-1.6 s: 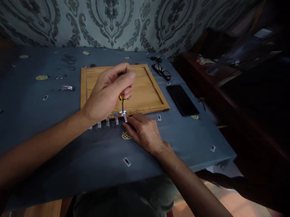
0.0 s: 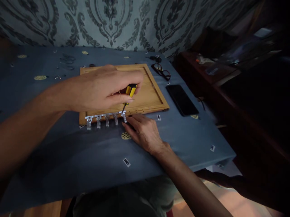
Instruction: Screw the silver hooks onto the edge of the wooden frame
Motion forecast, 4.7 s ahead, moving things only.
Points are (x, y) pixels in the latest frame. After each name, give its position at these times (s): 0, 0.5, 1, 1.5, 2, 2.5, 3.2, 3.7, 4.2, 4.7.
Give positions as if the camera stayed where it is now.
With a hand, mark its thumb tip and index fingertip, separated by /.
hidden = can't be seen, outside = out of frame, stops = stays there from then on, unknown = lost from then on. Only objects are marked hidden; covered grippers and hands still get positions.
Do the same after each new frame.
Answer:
yellow and black screwdriver: (130, 95) (135, 95) (124, 87) (120, 88) (121, 90) (123, 92) stops
left hand: (126, 93)/(130, 97) (136, 102)/(129, 95) (132, 90)/(125, 84) (129, 91)/(118, 85) unknown

